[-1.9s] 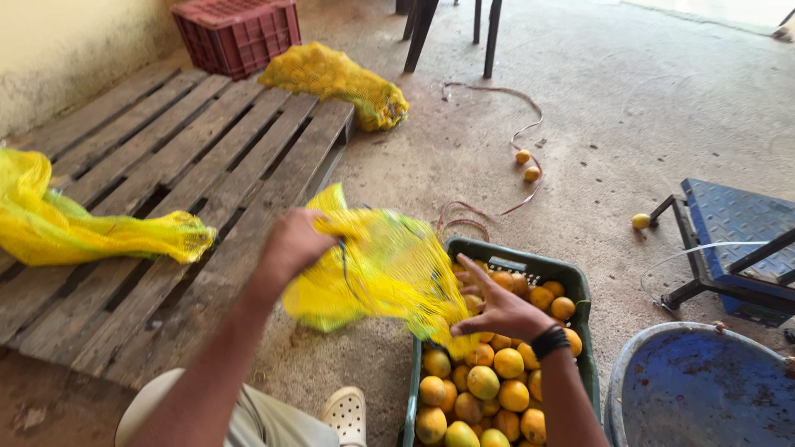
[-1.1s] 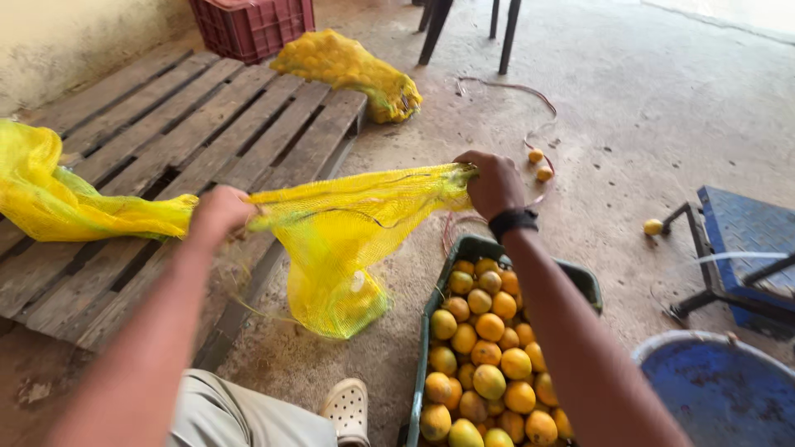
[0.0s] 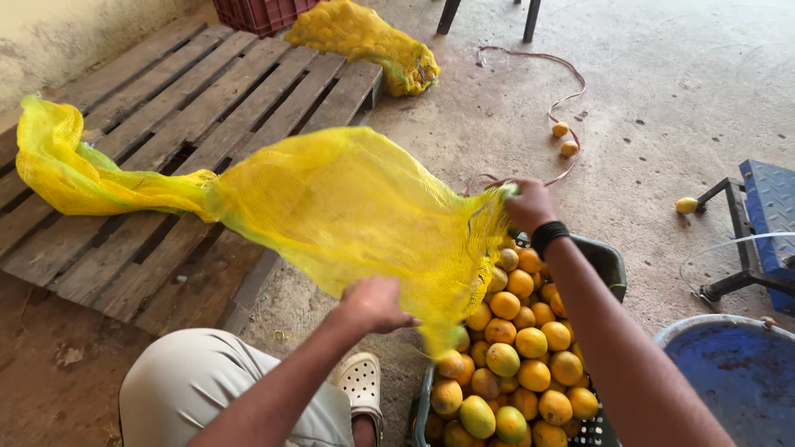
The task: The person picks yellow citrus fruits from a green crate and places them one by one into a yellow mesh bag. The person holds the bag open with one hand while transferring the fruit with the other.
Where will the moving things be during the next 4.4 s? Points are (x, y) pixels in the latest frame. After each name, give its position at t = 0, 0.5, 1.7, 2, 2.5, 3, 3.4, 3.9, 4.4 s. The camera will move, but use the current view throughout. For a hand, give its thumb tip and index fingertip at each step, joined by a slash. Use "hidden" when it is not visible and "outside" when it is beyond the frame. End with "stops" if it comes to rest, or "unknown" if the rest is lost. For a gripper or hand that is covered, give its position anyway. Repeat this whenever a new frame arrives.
yellow mesh bag: (360, 223) (346, 241) (369, 271) (364, 270) (361, 276) (363, 280) (363, 281) (367, 286) (351, 286)
yellow citrus fruit: (502, 359) (502, 359) (502, 359) (502, 359) (502, 359) (491, 357) (495, 359) (551, 322) (472, 305)
left hand: (421, 322)/(388, 302) (466, 269)/(431, 252) (394, 255)/(396, 259) (404, 240)/(397, 255) (390, 250)/(389, 268) (402, 248)/(400, 266) (402, 252)/(401, 268) (403, 260)/(406, 273) (411, 260)/(417, 273)
right hand: (510, 192)/(503, 186) (469, 188)/(461, 188) (481, 251)/(511, 195) (452, 285)/(451, 253) (464, 284)/(457, 273) (475, 368)/(504, 331) (477, 369)/(500, 343) (546, 323)/(545, 310) (480, 282)/(451, 285)

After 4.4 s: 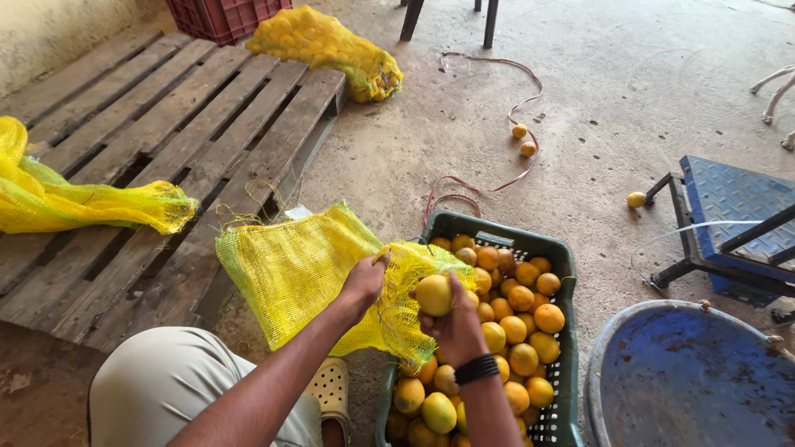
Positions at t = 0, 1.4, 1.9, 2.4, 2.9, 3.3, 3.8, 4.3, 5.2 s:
yellow mesh bag: (325, 281) (339, 270) (341, 269) (335, 279) (328, 273) (334, 276) (333, 273) stops
greenish-yellow citrus fruit: (439, 412) (439, 412) (425, 404) (467, 351) (419, 300) hidden hidden hidden hidden
yellow citrus fruit: hidden hidden hidden hidden hidden hidden (447, 371) (483, 351) outside
left hand: (385, 255)/(391, 268) (403, 254)/(402, 265) (411, 267)/(421, 279) (407, 273)/(417, 286) (396, 266)/(404, 272) (395, 260)/(396, 258) (405, 260)/(403, 257) (405, 257)/(404, 255) (398, 254)/(397, 254)
right hand: (448, 275)/(421, 279) (456, 357)/(463, 348) (412, 408)/(426, 376) (475, 323)/(468, 319) (455, 284)/(433, 278) (481, 304)/(459, 300) (445, 375)/(455, 346) (495, 348)/(495, 339) (412, 360)/(432, 341)

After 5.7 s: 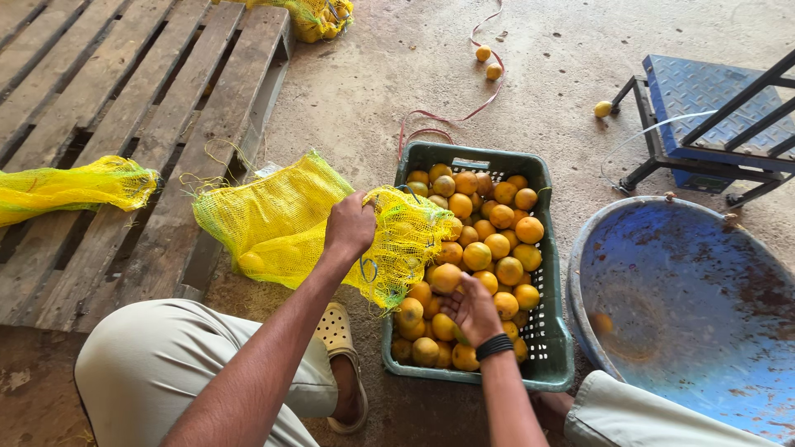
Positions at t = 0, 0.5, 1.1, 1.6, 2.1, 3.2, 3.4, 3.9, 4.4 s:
orange-yellow citrus fruit: (446, 278) (469, 265) (448, 248) (430, 250) (437, 255) (637, 295) stops
greenish-yellow citrus fruit: (461, 332) (461, 332) (461, 332) (461, 332) (461, 332) (455, 317) (454, 285) (401, 253) hidden
right hand: (464, 275)/(446, 272) (476, 261)/(462, 255) (468, 251)/(451, 235) (458, 249)/(436, 247) (458, 257)/(449, 249) (447, 315)/(451, 299) (469, 276)/(446, 269) (407, 244)/(404, 236) (403, 311)/(411, 295)

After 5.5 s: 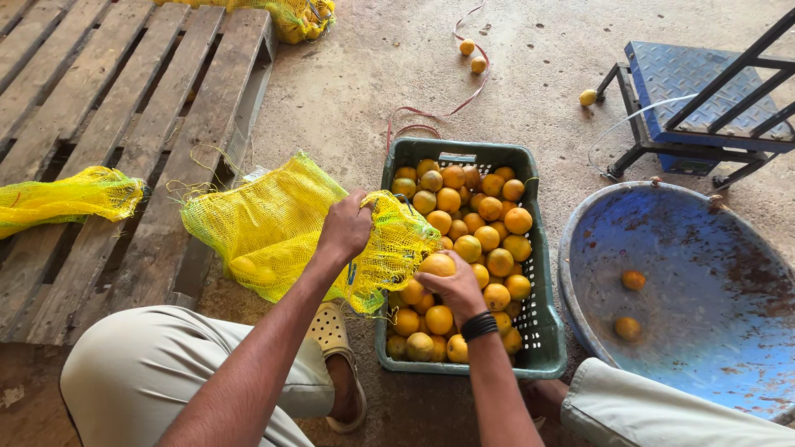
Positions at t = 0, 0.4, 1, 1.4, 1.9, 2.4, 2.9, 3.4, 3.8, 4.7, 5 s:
yellow citrus fruit: (436, 267) (381, 248) hidden hidden hidden hidden hidden hidden hidden hidden hidden
yellow citrus fruit: (439, 319) (439, 319) (439, 319) (435, 319) (459, 280) (412, 264) hidden hidden hidden hidden hidden
yellow citrus fruit: (496, 297) (496, 297) (496, 297) (496, 297) (496, 297) (496, 297) (496, 297) (488, 295) (485, 285) (379, 256) hidden
right hand: (416, 273)/(426, 257) (400, 243)/(387, 242) (435, 297)/(438, 289) (432, 330)/(436, 301) (467, 275)/(443, 247) (405, 261)/(406, 252) (431, 258)/(425, 250) (485, 308)/(495, 282) (485, 298)/(490, 272) (401, 257)/(385, 258) (421, 257)/(414, 256)

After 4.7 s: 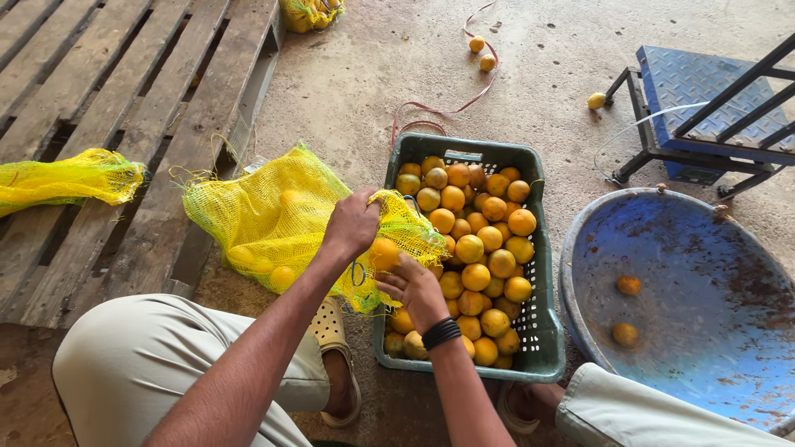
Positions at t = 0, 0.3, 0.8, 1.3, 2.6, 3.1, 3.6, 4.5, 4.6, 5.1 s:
yellow citrus fruit: (476, 277) (476, 277) (471, 278) (467, 276) (467, 315) hidden hidden hidden hidden hidden
yellow citrus fruit: hidden hidden hidden hidden hidden hidden hidden (486, 281) (492, 266) (495, 228)
left hand: (380, 196)/(380, 198) (376, 195)/(378, 200) (380, 196)/(382, 200) (382, 199)/(383, 199) (395, 215)/(395, 214) (395, 226)/(397, 221) (383, 210)/(387, 204) (385, 206)/(390, 199) (387, 202)/(390, 194) (388, 199)/(394, 193)
right hand: (406, 255)/(389, 256) (425, 256)/(418, 255) (459, 288)/(477, 264) (487, 262)/(469, 254) (458, 277)/(441, 269) (405, 229)/(392, 221) (446, 246)/(420, 249) (471, 298)/(481, 270) (481, 290)/(488, 258) (476, 264)/(482, 223)

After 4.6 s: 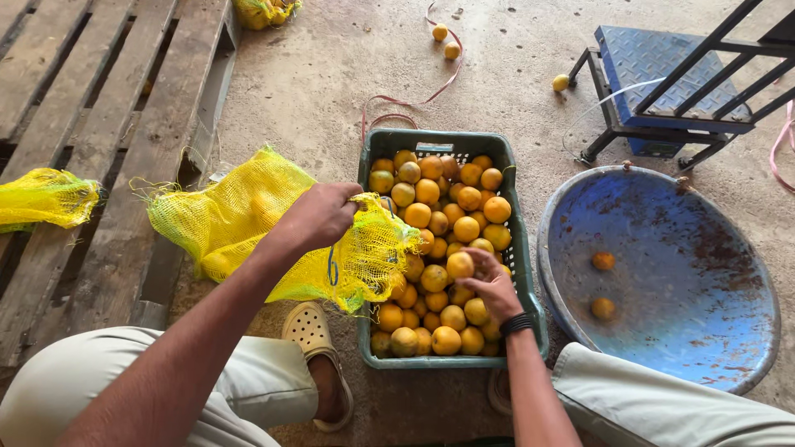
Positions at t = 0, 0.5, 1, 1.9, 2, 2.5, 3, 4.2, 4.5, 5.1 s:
yellow citrus fruit: (460, 266) (449, 240) (444, 242) (619, 258) (650, 283) (575, 307) stops
yellow citrus fruit: hidden hidden hidden (476, 249) (476, 249) (470, 249) (429, 255) hidden hidden hidden
right hand: (459, 284)/(464, 251) (451, 260)/(455, 217) (443, 247)/(447, 226) (613, 262)/(598, 243) (622, 266)/(601, 243) (462, 266)/(472, 236) (437, 255)/(436, 243) (423, 288)/(426, 263) (454, 267)/(435, 270) (395, 334)/(395, 318)

